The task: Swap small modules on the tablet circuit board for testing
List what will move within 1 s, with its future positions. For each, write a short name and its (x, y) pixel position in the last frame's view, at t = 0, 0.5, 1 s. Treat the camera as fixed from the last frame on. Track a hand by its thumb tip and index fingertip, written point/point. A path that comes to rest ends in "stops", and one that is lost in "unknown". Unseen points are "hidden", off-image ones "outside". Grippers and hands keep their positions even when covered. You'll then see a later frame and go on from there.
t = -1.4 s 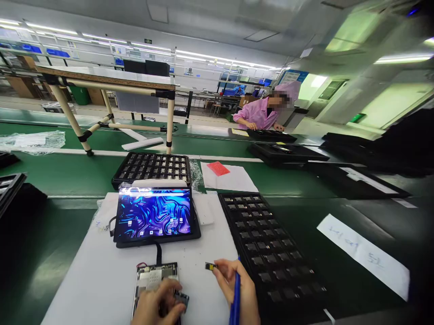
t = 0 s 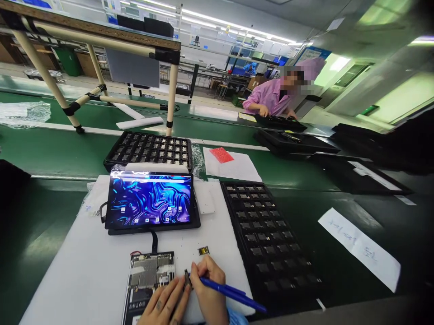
blue pen: (229, 292) (232, 289) (227, 305)
left hand: (186, 315)/(188, 291) (186, 313)/(188, 290) (124, 273)/(134, 261)
right hand: (196, 261)/(199, 279) (199, 259)/(202, 275) (216, 278)/(207, 278)

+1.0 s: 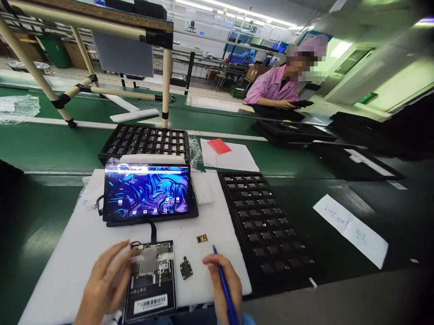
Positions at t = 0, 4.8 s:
blue pen: (224, 287) (207, 281)
right hand: (214, 264)/(206, 263) (179, 282)/(191, 271)

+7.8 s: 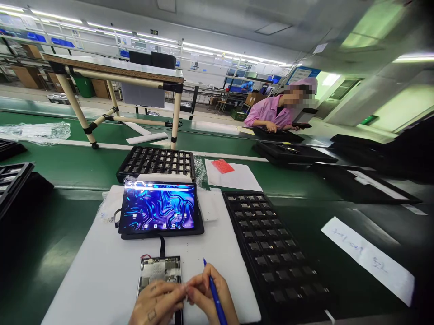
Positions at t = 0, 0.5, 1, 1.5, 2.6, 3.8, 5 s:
blue pen: (215, 294) (201, 289) (202, 290) (200, 291) (212, 284) (210, 285) (208, 287)
small circuit module with metal slot: hidden (185, 263) (186, 263) (185, 262) (185, 262) (185, 262) (184, 272)
left hand: (176, 297)/(184, 280) (169, 272)/(173, 266) (167, 272)/(174, 267) (166, 274)/(176, 266) (164, 275)/(173, 267) (164, 274)/(171, 265) (178, 274)/(180, 268)
right hand: (188, 283)/(203, 286) (188, 262)/(188, 265) (189, 260)/(189, 266) (190, 263)/(188, 267) (201, 265)/(202, 271) (199, 268)/(196, 265) (190, 277)/(195, 279)

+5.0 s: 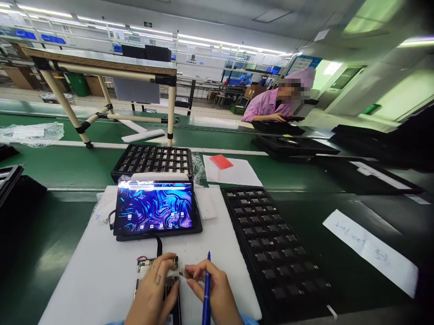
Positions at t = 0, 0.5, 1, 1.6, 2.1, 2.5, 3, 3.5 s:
blue pen: (207, 289) (210, 298) (233, 294) (234, 293) (240, 308) (231, 306) (244, 305) (218, 320)
black and yellow SIM tray: hidden hidden (209, 264) (206, 249) stops
small circuit module with metal slot: (182, 274) (182, 284) (176, 286) (191, 290) stops
left hand: (175, 277)/(177, 270) (184, 287)/(179, 294) (167, 288)/(169, 291) (189, 293)/(190, 280) outside/(196, 305) (194, 324)/(197, 304) (194, 323)/(198, 302) (147, 291)/(157, 277)
right hand: (188, 279)/(194, 281) (186, 289)/(202, 295) (213, 265)/(220, 274) (227, 257)/(219, 251) (204, 271)/(211, 292) (203, 271)/(208, 290) (231, 273)/(217, 282) (203, 292)/(203, 287)

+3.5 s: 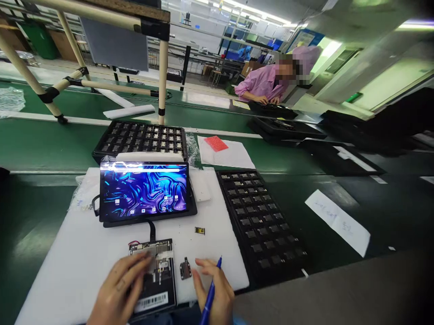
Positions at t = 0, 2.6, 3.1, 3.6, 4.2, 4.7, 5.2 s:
blue pen: (211, 292) (235, 178) (189, 267) (203, 250) (197, 292) (196, 303) (198, 296)
black and yellow SIM tray: (200, 230) (200, 230) (200, 230) (199, 231) (170, 281) hidden hidden
right hand: (197, 270)/(197, 265) (226, 167)/(234, 170) (169, 283)/(186, 288) (199, 231)/(203, 234) (170, 285)/(179, 277) (169, 292)/(182, 284) (167, 289)/(182, 281)

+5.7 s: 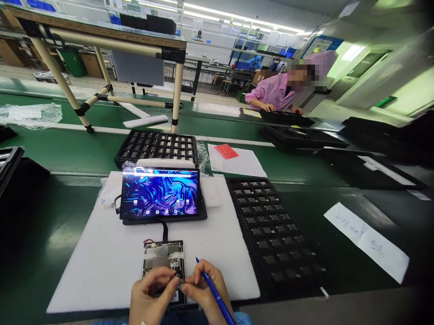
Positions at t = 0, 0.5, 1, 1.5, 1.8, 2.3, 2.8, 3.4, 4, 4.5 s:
blue pen: (215, 292) (214, 288) (219, 293) (216, 292) (215, 291) (220, 289) (217, 287) (210, 275) stops
small circuit module with metal slot: (179, 282) (174, 267) (178, 275) (179, 273) (182, 281) (184, 289) (181, 296) (188, 246) stops
left hand: (182, 278)/(174, 275) (179, 264)/(169, 261) (182, 272)/(171, 270) (180, 270)/(170, 268) (183, 278)/(173, 276) (185, 285)/(177, 277) (181, 316)/(185, 315) (171, 262)/(177, 253) (170, 261)/(177, 253) (172, 261)/(180, 250)
right hand: (178, 287)/(195, 284) (186, 275)/(197, 278) (189, 277)/(207, 285) (187, 276)/(199, 280) (188, 299)/(196, 272) (195, 288)/(199, 275) (190, 300)/(201, 287) (195, 251)/(200, 256) (195, 251)/(197, 255) (194, 250)/(196, 255)

